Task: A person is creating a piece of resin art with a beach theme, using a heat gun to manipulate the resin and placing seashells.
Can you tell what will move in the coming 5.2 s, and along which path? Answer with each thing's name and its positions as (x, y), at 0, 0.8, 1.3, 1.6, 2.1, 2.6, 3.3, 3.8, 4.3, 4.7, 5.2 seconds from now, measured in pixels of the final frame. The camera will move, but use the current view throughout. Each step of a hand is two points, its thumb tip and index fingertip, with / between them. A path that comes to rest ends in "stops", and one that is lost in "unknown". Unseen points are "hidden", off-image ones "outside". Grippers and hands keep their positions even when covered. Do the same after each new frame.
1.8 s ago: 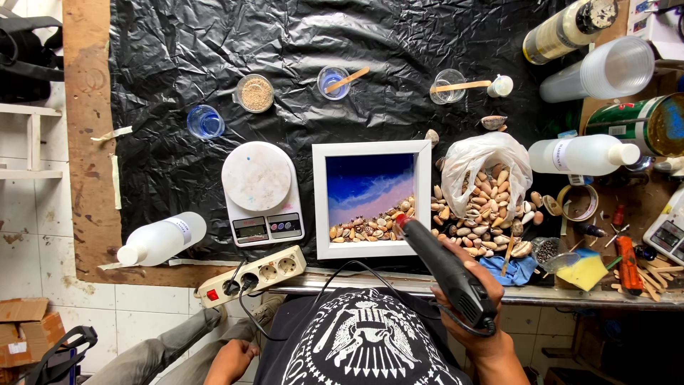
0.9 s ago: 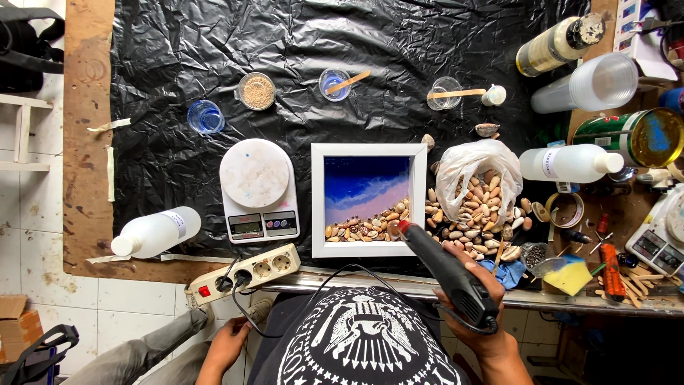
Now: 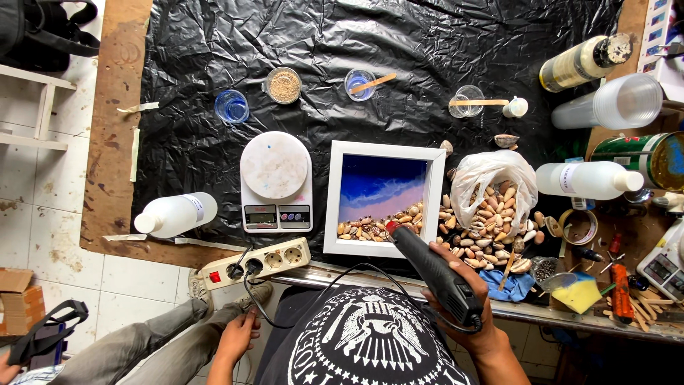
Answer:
black heat gun with red nozzle: (436, 276) (416, 271) (449, 259) (428, 262) (464, 260) (469, 257) (479, 264) (482, 265) (477, 292) (471, 281) (477, 282)
left hand: (255, 309)/(259, 327) (253, 309)/(258, 309) (252, 305)/(256, 306) (253, 306)/(257, 307) (252, 301)/(256, 304) (252, 303)/(256, 304) (263, 306)/(261, 329) (329, 275)/(321, 282) (461, 272)/(475, 248) (423, 268)/(428, 235) (288, 269)/(292, 235)
right hand: (424, 295)/(450, 268) (403, 290)/(428, 261) (432, 274)/(463, 253) (415, 279)/(442, 254) (446, 278)/(478, 258) (451, 272)/(482, 251) (464, 280)/(497, 260) (464, 281)/(500, 265) (457, 309)/(499, 285) (452, 289)/(475, 262) (456, 291)/(482, 264)

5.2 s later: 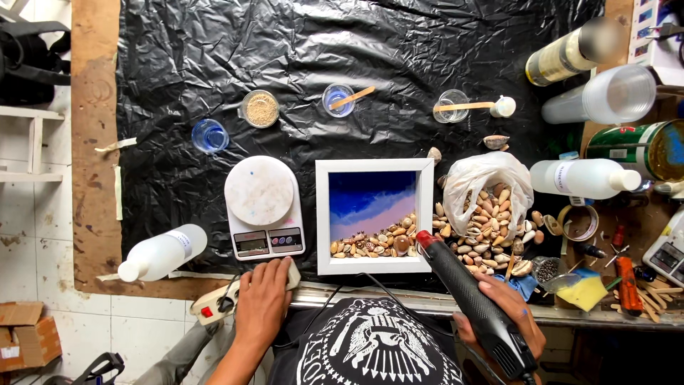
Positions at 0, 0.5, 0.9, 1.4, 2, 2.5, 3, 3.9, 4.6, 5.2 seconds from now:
black heat gun with red nozzle: (478, 305) (509, 316) (505, 313) (515, 293) (515, 269) (472, 261) (468, 276) (468, 278) (423, 281) (397, 286)
left hand: (288, 292)/(289, 258) (436, 321)/(431, 305) (443, 320)/(444, 295) outside/(438, 374) outside (317, 331)/(332, 335) (404, 323)/(408, 298) (390, 378)/(379, 379) (371, 383)/outside outside
right hand: (456, 314)/(481, 286) (495, 334)/(530, 304) (485, 327)/(514, 298) (503, 304)/(529, 280) (500, 274)/(520, 246) (455, 264)/(472, 239) (447, 283)/(467, 250) (444, 279)/(467, 252) (404, 289)/(417, 259) (380, 297)/(391, 264)

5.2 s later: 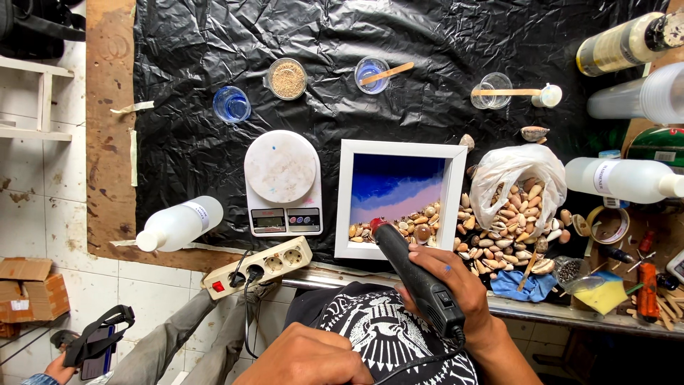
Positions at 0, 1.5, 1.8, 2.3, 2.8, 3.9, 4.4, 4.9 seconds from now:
black heat gun with red nozzle: (418, 278) (450, 276) (456, 275) (476, 276) (476, 259) (462, 246) (447, 235) (454, 261)
left hand: (371, 384)/outside (395, 367)/(374, 368) (402, 365)/(384, 367) (416, 364)/(397, 367) (417, 357)/(399, 361) (415, 355)/(396, 357) (409, 352)/(388, 356) (415, 356)/(392, 361)
right hand: (398, 288)/(413, 256) (429, 283)/(450, 256) (434, 280)/(457, 256) (451, 281)/(479, 259) (451, 265)/(479, 243) (440, 252)/(463, 228) (428, 243)/(450, 217) (432, 269)/(455, 243)

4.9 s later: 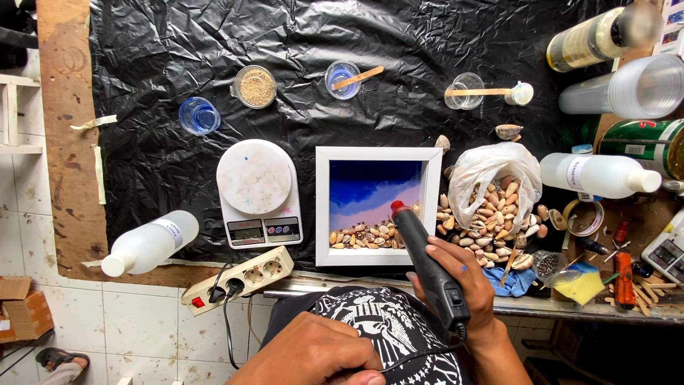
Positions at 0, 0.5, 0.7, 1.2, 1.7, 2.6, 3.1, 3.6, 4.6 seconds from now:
black heat gun with red nozzle: (431, 266) (443, 267) (441, 267) (418, 265) (424, 266) (435, 285) (419, 283) (404, 286) (398, 289)
left hand: (387, 374)/(366, 380) (392, 377)/(373, 381) (392, 377)/(373, 381) (387, 380)/(367, 383) (383, 380)/(363, 384) outside outside outside outside
right hand: (410, 275)/(430, 249) (421, 275)/(442, 251) (417, 274)/(441, 251) (399, 274)/(418, 245) (405, 274)/(424, 247) (416, 294)/(435, 265) (401, 294)/(416, 265) (388, 298)/(399, 267) (382, 299)/(393, 268)

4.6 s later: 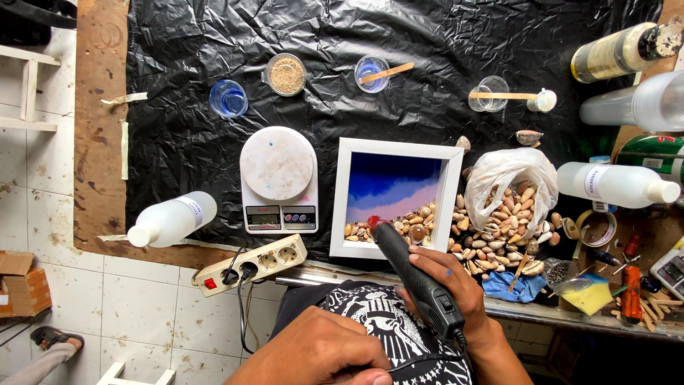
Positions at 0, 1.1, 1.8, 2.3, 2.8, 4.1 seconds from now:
black heat gun with red nozzle: (417, 278) (417, 284) (427, 264) (428, 261) (437, 282) (416, 289)
right hand: (399, 288)/(414, 257) (399, 299)/(414, 265) (408, 276)/(428, 245) (407, 275)/(427, 244) (417, 292)/(434, 260) (396, 303)/(410, 267)

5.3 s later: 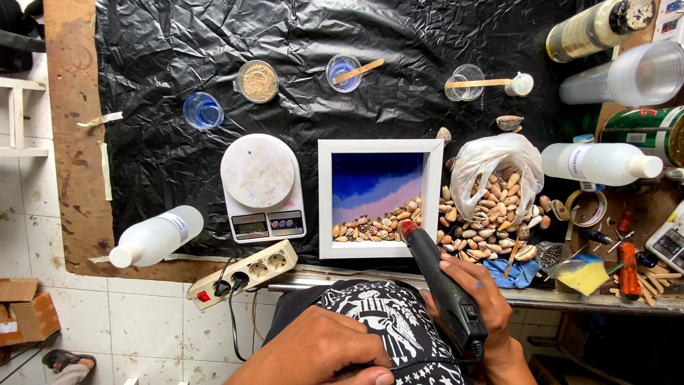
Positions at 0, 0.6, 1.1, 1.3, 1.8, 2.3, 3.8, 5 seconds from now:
black heat gun with red nozzle: (445, 286) (443, 285) (444, 283) (448, 281) (456, 278) (439, 285) (403, 261) (411, 245)
left hand: (393, 373)/(377, 377) (399, 368)/(381, 373) (400, 369)/(382, 374) (398, 368)/(382, 373) (400, 364)/(383, 369) (395, 371)/(375, 377) (375, 369)/(359, 373) (374, 358)/(357, 366)
right hand: (425, 291)/(444, 264) (424, 290)/(444, 263) (423, 293)/(442, 265) (426, 290)/(445, 261) (433, 283)/(456, 258) (417, 293)/(437, 261) (386, 275)/(400, 242) (392, 259)/(408, 229)

